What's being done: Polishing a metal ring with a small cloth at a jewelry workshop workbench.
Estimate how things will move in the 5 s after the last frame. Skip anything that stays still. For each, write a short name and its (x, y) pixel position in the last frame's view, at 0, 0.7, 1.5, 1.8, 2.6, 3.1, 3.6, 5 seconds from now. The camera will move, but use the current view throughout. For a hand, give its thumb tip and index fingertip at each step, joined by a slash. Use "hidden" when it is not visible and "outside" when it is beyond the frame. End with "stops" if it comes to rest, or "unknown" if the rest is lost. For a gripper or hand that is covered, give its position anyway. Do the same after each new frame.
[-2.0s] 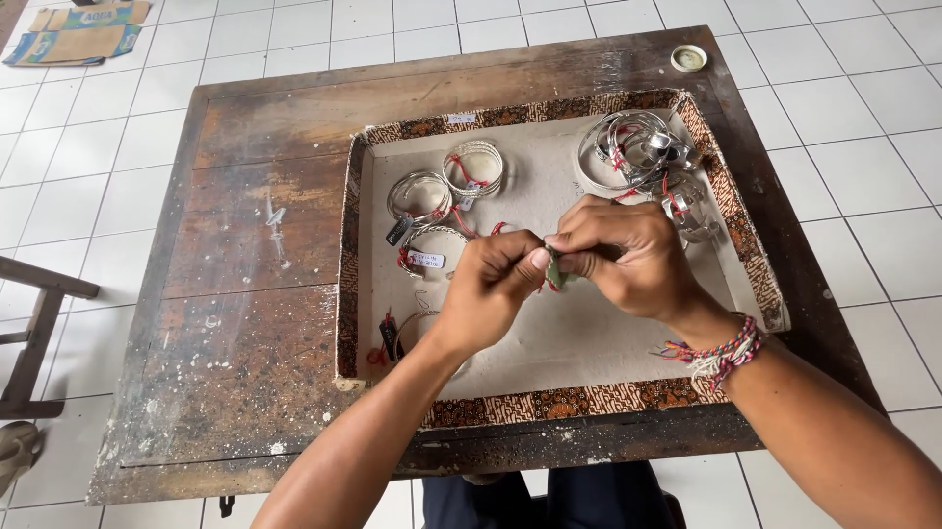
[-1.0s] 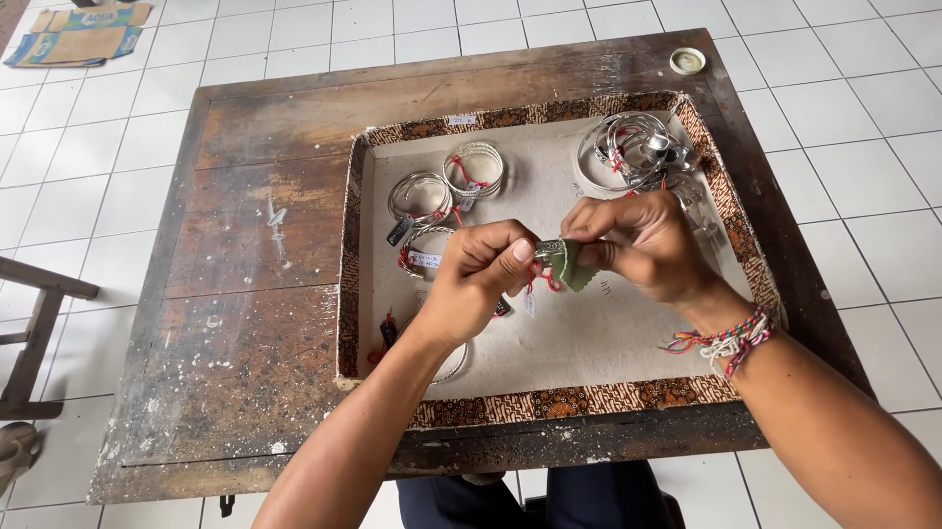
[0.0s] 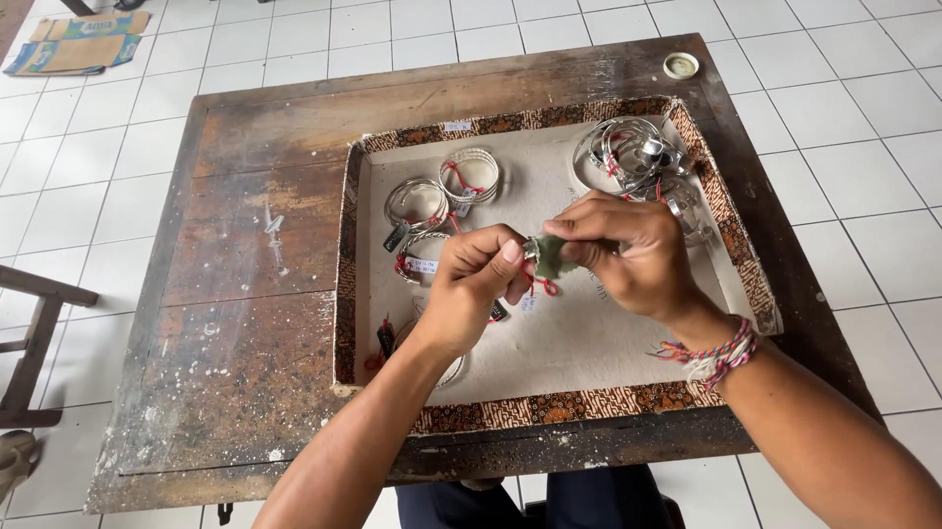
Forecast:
engraved silver bangle with red string and tag: (531, 253) (543, 248) (565, 252) (555, 245) (550, 240) (546, 255) (542, 243) (539, 251)
small green polishing cloth: (549, 256) (549, 235) (592, 200) (595, 184) (602, 167) (553, 247) (549, 231) (543, 240)
left hand: (524, 243)/(531, 278) (543, 255)/(552, 280) (566, 281)/(574, 306) (558, 266)/(566, 290) (554, 255)/(562, 280) (547, 254)/(555, 289) (537, 242)/(553, 271) (538, 243)/(548, 279)
right hand: (555, 245)/(549, 241) (555, 224)/(551, 221) (591, 184)/(591, 176) (605, 171)/(581, 164) (618, 157)/(615, 162) (563, 239)/(550, 229) (559, 235)/(554, 221) (557, 234)/(544, 235)

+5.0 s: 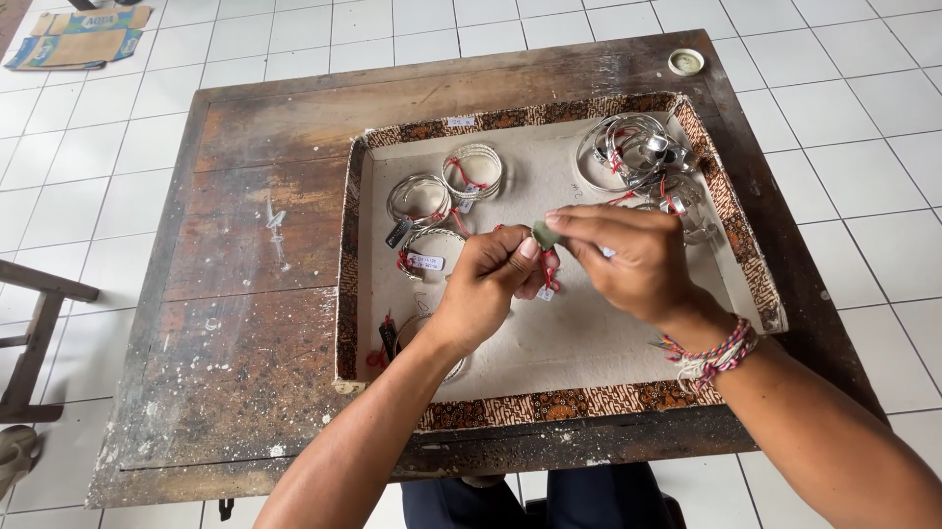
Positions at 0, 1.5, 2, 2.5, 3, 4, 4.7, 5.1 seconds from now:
engraved silver bangle with red string and tag: (542, 247) (543, 246) (540, 247) (539, 246) (545, 247) (556, 245) (550, 245) (560, 261)
small green polishing cloth: (546, 235) (547, 230) (552, 235) (538, 238) (548, 234) (550, 223) (587, 269) (596, 289)
left hand: (541, 239)/(551, 275) (541, 243)/(548, 278) (535, 240)/(544, 273) (537, 240)/(541, 276) (547, 247)/(552, 276) (552, 256)/(557, 282) (523, 245)/(535, 269) (533, 260)/(549, 277)
right hand: (560, 230)/(547, 230) (564, 224)/(546, 217) (564, 234)/(547, 209) (555, 232)/(531, 234) (556, 221)/(544, 216) (575, 213)/(559, 203) (583, 245)/(566, 257) (586, 271)/(582, 281)

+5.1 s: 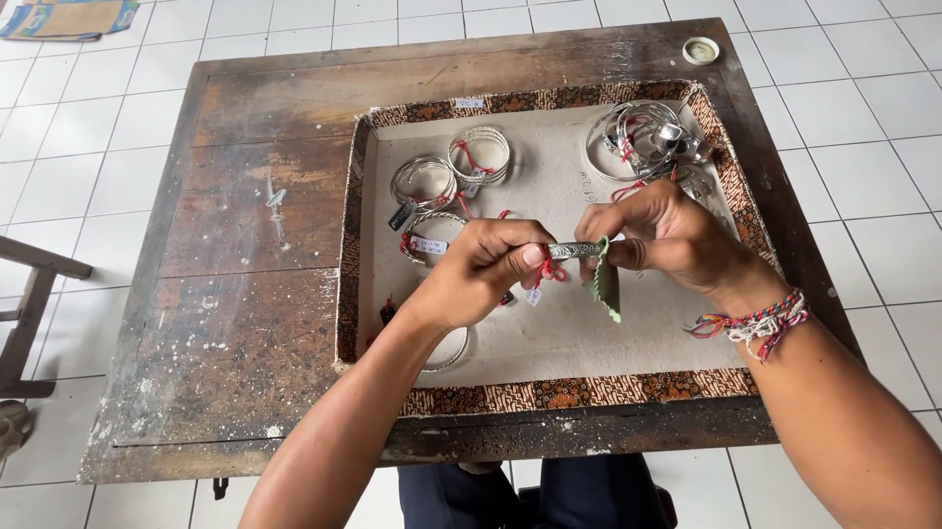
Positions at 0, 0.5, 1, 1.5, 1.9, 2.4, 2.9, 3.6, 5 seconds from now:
engraved silver bangle with red string and tag: (570, 251) (579, 269) (570, 272) (566, 270) (562, 256) (552, 238) (553, 238) (542, 246) (586, 279)
small green polishing cloth: (606, 281) (614, 296) (593, 287) (586, 286) (604, 282) (583, 258) (568, 248) (568, 267) (617, 289)
left hand: (542, 249)/(557, 267) (554, 266)/(556, 291) (567, 271)/(560, 301) (565, 275)/(564, 292) (546, 242)/(560, 263) (541, 235)/(549, 248) (555, 244)/(560, 249) (557, 248)/(555, 244) (566, 280)/(558, 305)
right hand: (597, 261)/(592, 272) (603, 275)/(604, 292) (583, 269)/(585, 282) (564, 282)/(580, 287) (575, 289)/(572, 290) (581, 236)/(569, 232) (564, 236)/(560, 215) (560, 250)/(553, 259) (608, 272)/(605, 275)

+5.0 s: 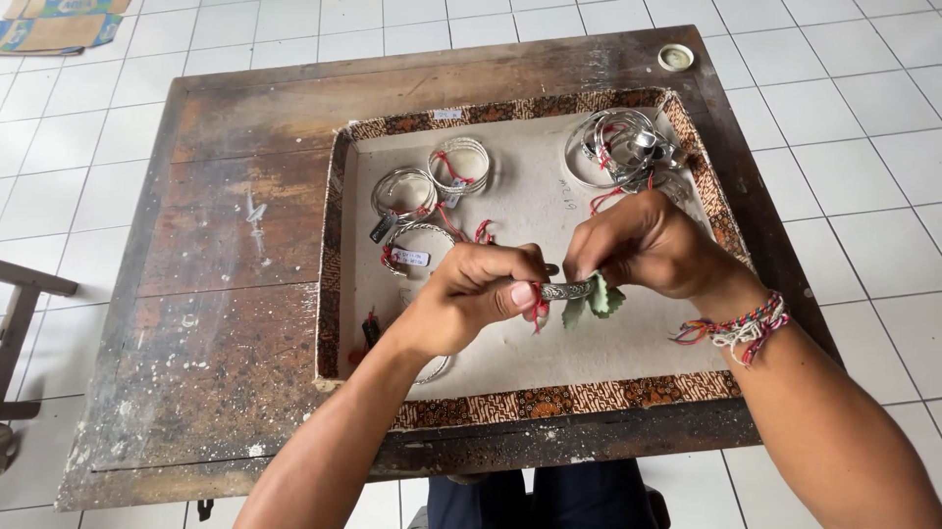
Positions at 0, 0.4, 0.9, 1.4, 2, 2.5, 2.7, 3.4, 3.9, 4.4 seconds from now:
engraved silver bangle with red string and tag: (562, 289) (532, 285) (549, 287) (550, 285) (534, 264) (544, 274) (534, 284) (523, 268) stops
small green polishing cloth: (595, 298) (571, 298) (590, 303) (600, 301) (564, 282) (575, 292) (557, 312) (533, 271) (543, 267) (551, 271)
left hand: (543, 291)/(536, 316) (546, 293)/(535, 306) (525, 282)/(530, 304) (532, 286)/(524, 309) (514, 263)/(518, 282) (521, 278)/(527, 293) (536, 287)/(539, 300) (531, 266)/(527, 293) (520, 268)/(517, 295) (520, 274)/(524, 293)
right hand: (585, 282)/(583, 285) (555, 290)/(558, 296) (575, 284)/(573, 287) (571, 289)/(569, 288) (569, 261)/(542, 258) (572, 278)/(562, 274) (555, 311)/(558, 307) (538, 266)/(537, 262) (546, 273)/(547, 261) (555, 273)/(555, 261)

